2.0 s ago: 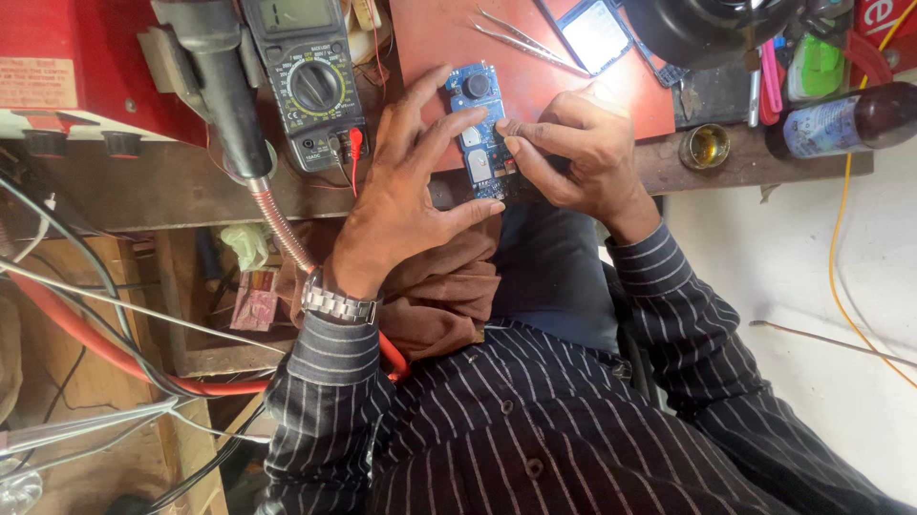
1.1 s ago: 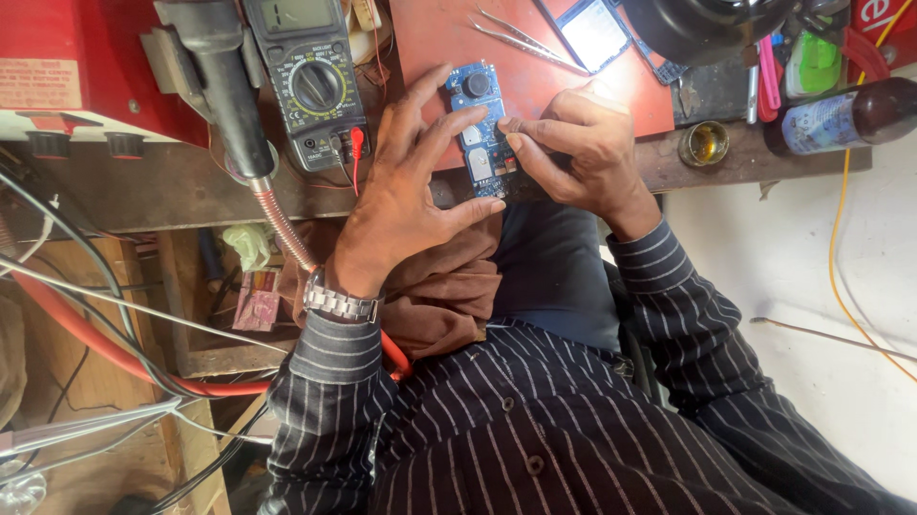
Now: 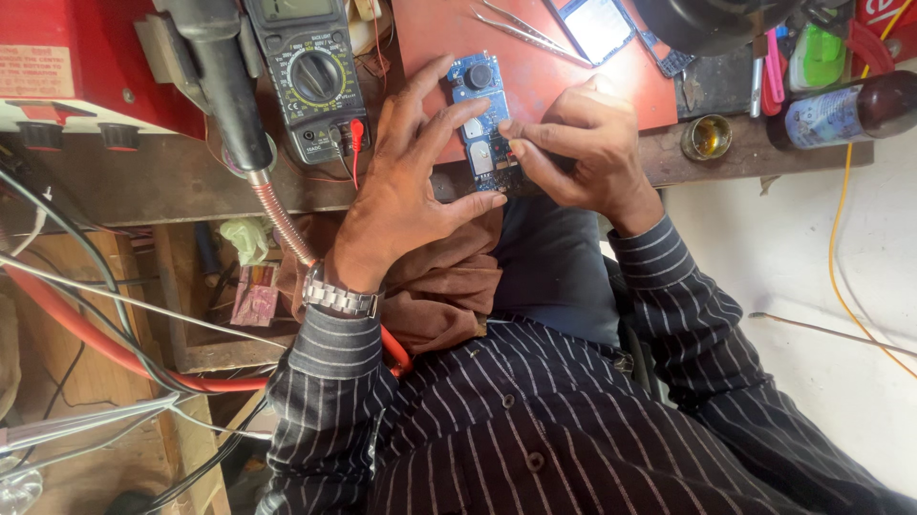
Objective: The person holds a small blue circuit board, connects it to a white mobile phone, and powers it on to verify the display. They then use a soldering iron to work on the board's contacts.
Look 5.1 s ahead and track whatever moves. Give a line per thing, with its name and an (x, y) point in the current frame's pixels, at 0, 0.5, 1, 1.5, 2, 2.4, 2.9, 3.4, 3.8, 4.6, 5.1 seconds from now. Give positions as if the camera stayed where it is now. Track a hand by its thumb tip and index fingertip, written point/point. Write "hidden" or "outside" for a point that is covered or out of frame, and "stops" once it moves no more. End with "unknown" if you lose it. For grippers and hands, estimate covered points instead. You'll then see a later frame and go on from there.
right hand: (518, 143)/(510, 127) (523, 146)/(514, 139) (525, 114)/(520, 98) (526, 102)/(525, 91) (524, 102)/(524, 88) (524, 103)/(524, 91) (511, 139)/(499, 117) (569, 102)/(555, 85) (576, 65)/(595, 73) (595, 63)/(593, 48) (575, 64)/(578, 59)

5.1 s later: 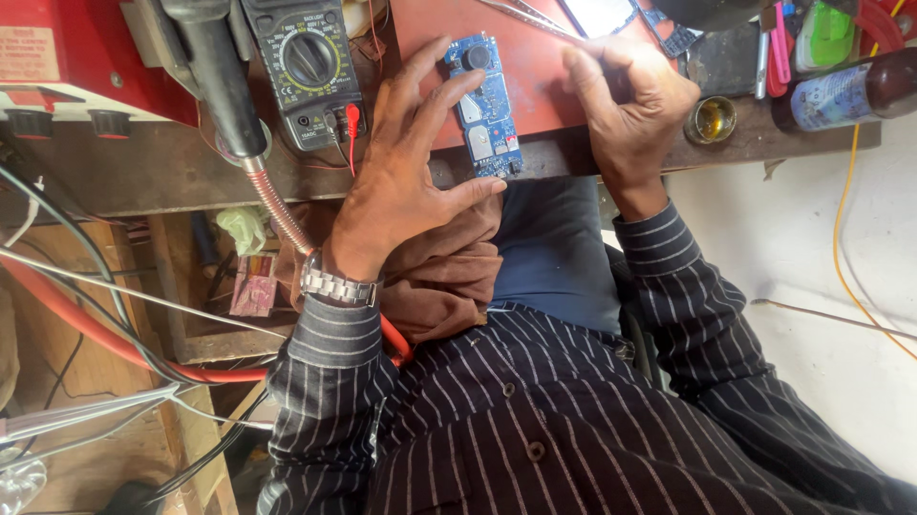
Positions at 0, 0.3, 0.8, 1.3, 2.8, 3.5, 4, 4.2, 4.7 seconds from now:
left hand: (502, 194)/(478, 77) (501, 192)/(478, 75) (501, 192)/(481, 78) (500, 191)/(469, 62) (500, 189)/(453, 48) stops
right hand: (575, 47)/(578, 41) (573, 49)/(576, 48) (581, 58)/(575, 37) (530, 93)/(518, 64) (531, 125)/(506, 107) (530, 129)/(502, 107) (495, 155)/(480, 104) (494, 156)/(484, 109) (490, 159)/(480, 102)

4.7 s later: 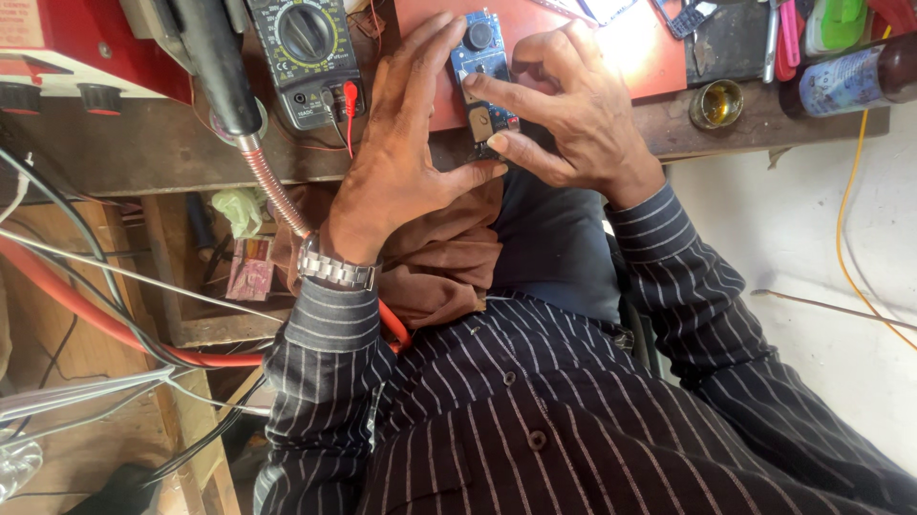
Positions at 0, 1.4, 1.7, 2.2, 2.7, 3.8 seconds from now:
right hand: (491, 143)/(482, 85) (487, 141)/(482, 81) (494, 143)/(481, 81) (496, 156)/(487, 96) (496, 157)/(487, 100) (519, 92)/(524, 77)

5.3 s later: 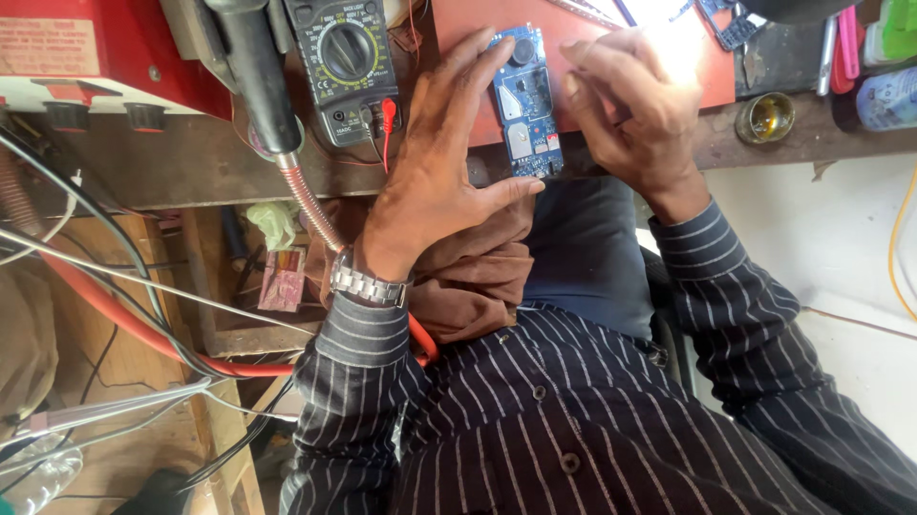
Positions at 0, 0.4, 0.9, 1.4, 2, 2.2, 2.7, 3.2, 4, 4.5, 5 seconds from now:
small blue circuit board: (526, 104) (527, 104) (528, 105) (536, 121) (528, 97) (517, 89) stops
left hand: (536, 192)/(498, 55) (538, 191)/(497, 50) (538, 191)/(497, 51) (544, 220)/(455, 61) (540, 187)/(479, 43) (536, 175)/(473, 35) (536, 169)/(473, 33) (534, 171)/(476, 32) (533, 172)/(477, 35) stops
right hand: (576, 78)/(576, 57) (555, 92)/(554, 72) (578, 77)/(576, 49) (590, 84)/(582, 41) (550, 122)/(570, 48) (539, 140)/(528, 86) (559, 88)/(566, 37) (596, 42)/(608, 36) (542, 113)/(552, 87) (595, 45)/(606, 32) (602, 48)/(607, 30)

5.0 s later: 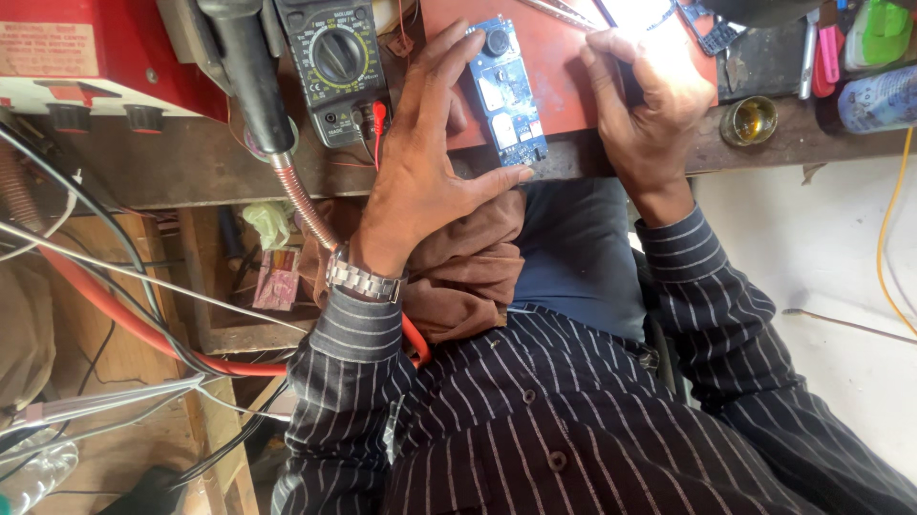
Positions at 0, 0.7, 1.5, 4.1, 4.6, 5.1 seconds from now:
small blue circuit board: (507, 93) (506, 92) (507, 91) (487, 75) (494, 78) (484, 80)
left hand: (525, 180)/(470, 46) (525, 180)/(490, 63) (527, 178)/(490, 63) (488, 144)/(423, 35) (490, 142)/(430, 34) (467, 131)/(449, 56)
right hand: (591, 54)/(595, 36) (579, 56)/(578, 45) (575, 63)/(573, 45) unknown

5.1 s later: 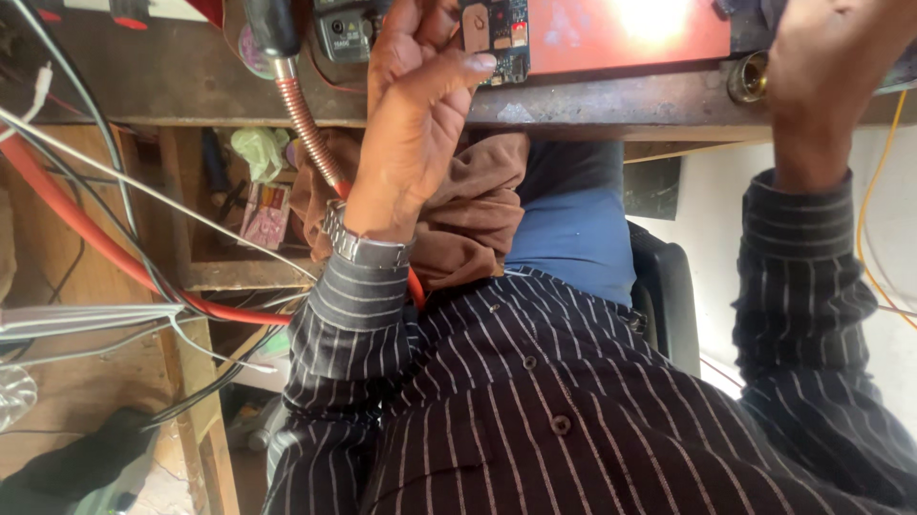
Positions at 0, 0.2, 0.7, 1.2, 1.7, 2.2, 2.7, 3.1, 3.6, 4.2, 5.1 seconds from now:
small blue circuit board: (494, 20) (494, 32) (503, 31) (519, 29) (511, 31) (517, 42) (520, 63) (521, 68) (522, 70) (528, 60) (556, 69)
black phone battery: hidden (756, 13) (659, 24) (614, 38) (590, 12) (565, 42) (547, 35) (529, 46) (527, 42) (536, 47) (583, 46)
left hand: (473, 74)/outside (452, 51)/(451, 11) (465, 6)/(485, 1) (483, 19)/outside (479, 14)/outside (483, 27)/outside (486, 23)/(528, 13) (486, 24)/(524, 6) (484, 30)/outside (495, 36)/outside (540, 59)/(538, 7)

